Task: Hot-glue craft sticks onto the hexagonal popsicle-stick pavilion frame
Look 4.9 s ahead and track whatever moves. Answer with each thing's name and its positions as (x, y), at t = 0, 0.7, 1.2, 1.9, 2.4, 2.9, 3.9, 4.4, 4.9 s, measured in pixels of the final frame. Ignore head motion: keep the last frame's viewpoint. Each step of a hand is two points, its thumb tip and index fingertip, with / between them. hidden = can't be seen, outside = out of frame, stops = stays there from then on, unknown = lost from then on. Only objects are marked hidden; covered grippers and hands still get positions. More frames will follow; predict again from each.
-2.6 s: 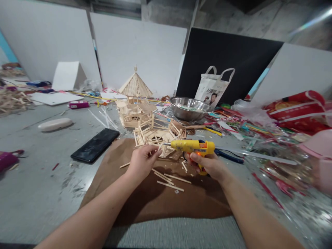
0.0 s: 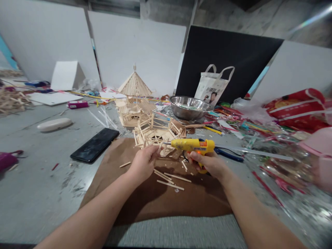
thin wooden craft stick: (160, 147) (161, 148) (160, 149) (159, 147) (155, 139) (154, 142) stops
left hand: (160, 150)/(161, 157) (162, 152)/(161, 155) (161, 151)/(159, 154) (160, 150)/(160, 158) (151, 139)/(152, 142) (147, 136)/(147, 139) stops
right hand: (190, 153)/(192, 158) (190, 153)/(192, 158) (189, 154)/(190, 159) (191, 153)/(192, 159) (190, 152)/(190, 157) (187, 157)/(187, 161) stops

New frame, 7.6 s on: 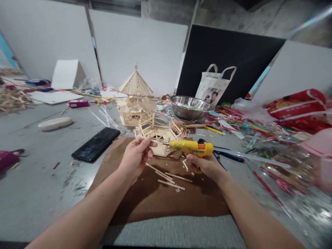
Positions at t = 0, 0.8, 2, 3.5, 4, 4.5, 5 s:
yellow hot glue gun: (194, 147) (193, 148) (189, 129) (181, 126) stops
left hand: (152, 137)/(151, 141) (151, 137)/(150, 140) (156, 141)/(157, 146) (144, 141)/(153, 129) (148, 143)/(155, 132) (150, 142)/(153, 134) (151, 142)/(154, 136)
right hand: (187, 156)/(190, 161) (186, 157)/(189, 160) (189, 124)/(193, 128) (163, 138)/(164, 139) stops

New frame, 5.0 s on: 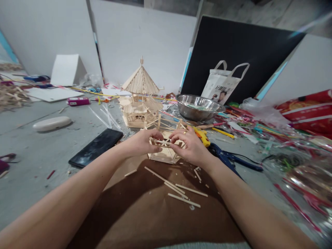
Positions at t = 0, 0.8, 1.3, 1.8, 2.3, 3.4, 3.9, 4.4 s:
thin wooden craft stick: (163, 142) (164, 142) (167, 143) (169, 143) (170, 143) (170, 143) (169, 144) (167, 143)
left hand: (160, 149)/(163, 141) (165, 145)/(164, 143) (166, 144)/(163, 145) (166, 143)/(163, 144) (166, 143)/(163, 145) (165, 143)/(163, 145) (165, 143)/(163, 144) (162, 147)/(163, 141)
right hand: (171, 145)/(173, 146) (171, 145)/(173, 146) (173, 146)/(173, 142) (184, 149)/(178, 144) (181, 147)/(179, 144) (181, 147)/(179, 145) (181, 147)/(180, 145) (182, 140)/(179, 142)

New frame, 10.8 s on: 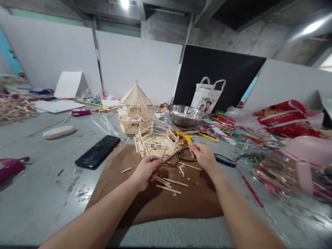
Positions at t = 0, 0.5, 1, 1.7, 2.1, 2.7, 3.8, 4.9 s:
yellow hot glue gun: (185, 137) (185, 137) (185, 137) (198, 130) (197, 144) (182, 159) stops
left hand: (164, 159)/(161, 160) (157, 156)/(156, 154) (157, 157)/(156, 153) (158, 157)/(157, 152) (159, 157)/(157, 151) (159, 158)/(158, 153) (161, 157)/(159, 151) (161, 158)/(160, 150)
right hand: (190, 144)/(192, 155) (202, 158)/(208, 153) (187, 140)/(191, 142) (197, 136)/(197, 136) (189, 154)/(189, 148) (181, 164)/(184, 162) stops

